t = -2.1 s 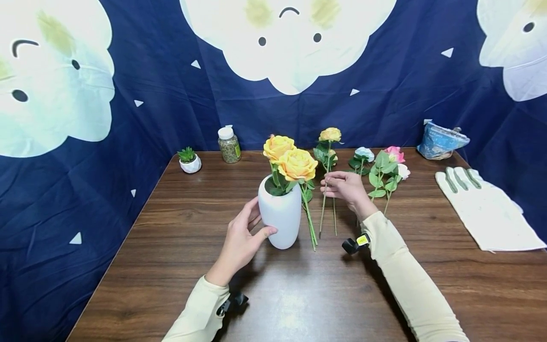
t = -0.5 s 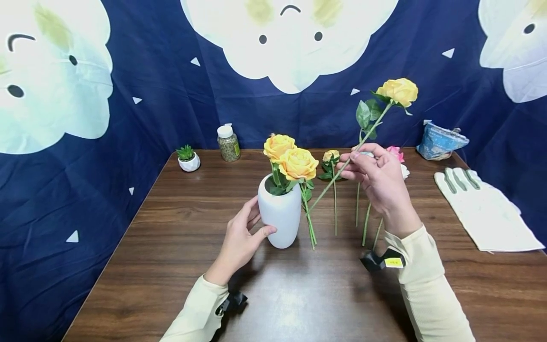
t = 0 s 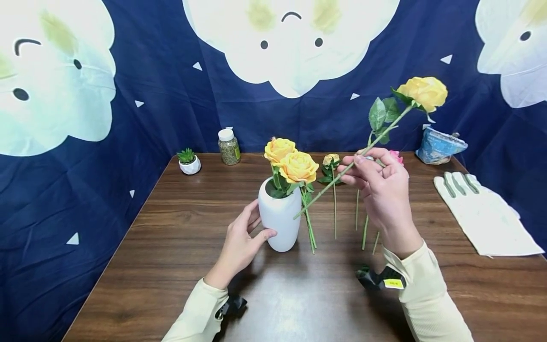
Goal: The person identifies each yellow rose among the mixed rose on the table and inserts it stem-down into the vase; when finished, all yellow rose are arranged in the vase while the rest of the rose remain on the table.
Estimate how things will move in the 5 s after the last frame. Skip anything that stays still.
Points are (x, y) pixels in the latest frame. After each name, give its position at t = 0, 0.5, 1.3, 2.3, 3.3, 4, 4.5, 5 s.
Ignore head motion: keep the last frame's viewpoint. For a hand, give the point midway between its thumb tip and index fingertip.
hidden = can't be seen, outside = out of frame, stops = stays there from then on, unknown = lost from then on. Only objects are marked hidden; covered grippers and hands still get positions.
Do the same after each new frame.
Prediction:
yellow rose: (393, 124) (408, 126) (404, 139) (376, 149) (343, 145) (312, 143) (295, 150) (295, 150)
right hand: (352, 156) (356, 156) (335, 169) (308, 181) (296, 182) (286, 188) (313, 192) (347, 177)

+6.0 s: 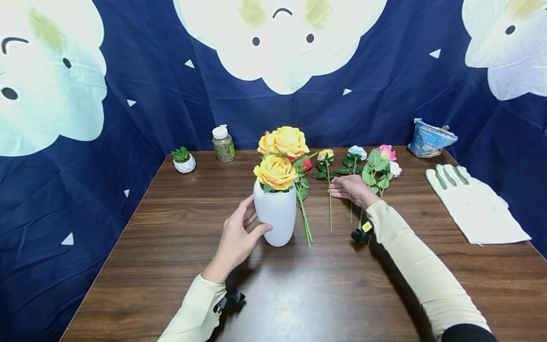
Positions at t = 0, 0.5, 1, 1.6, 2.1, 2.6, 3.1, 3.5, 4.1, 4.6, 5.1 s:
yellow rose: (328, 176) (329, 176) (328, 175) (339, 167) (355, 164) (372, 161) (384, 156) (390, 147) (399, 139) (397, 134) (394, 134)
right hand: (325, 181) (322, 184) (321, 186) (327, 178) (340, 172) (351, 165) (363, 158) (367, 151) (373, 143) (366, 145) (352, 151)

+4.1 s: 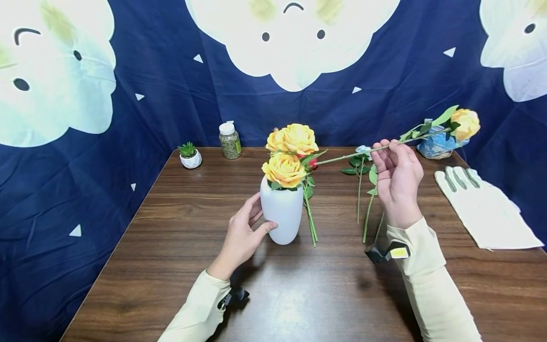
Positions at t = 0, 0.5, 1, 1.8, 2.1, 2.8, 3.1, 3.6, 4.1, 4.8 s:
yellow rose: (411, 139) (411, 134) (409, 134) (416, 139) (411, 140) (403, 142) (402, 132) (400, 119) (354, 141) (334, 136)
right hand: (383, 142) (377, 145) (362, 150) (364, 153) (358, 154) (343, 158) (333, 155) (334, 150) (302, 169) (293, 165)

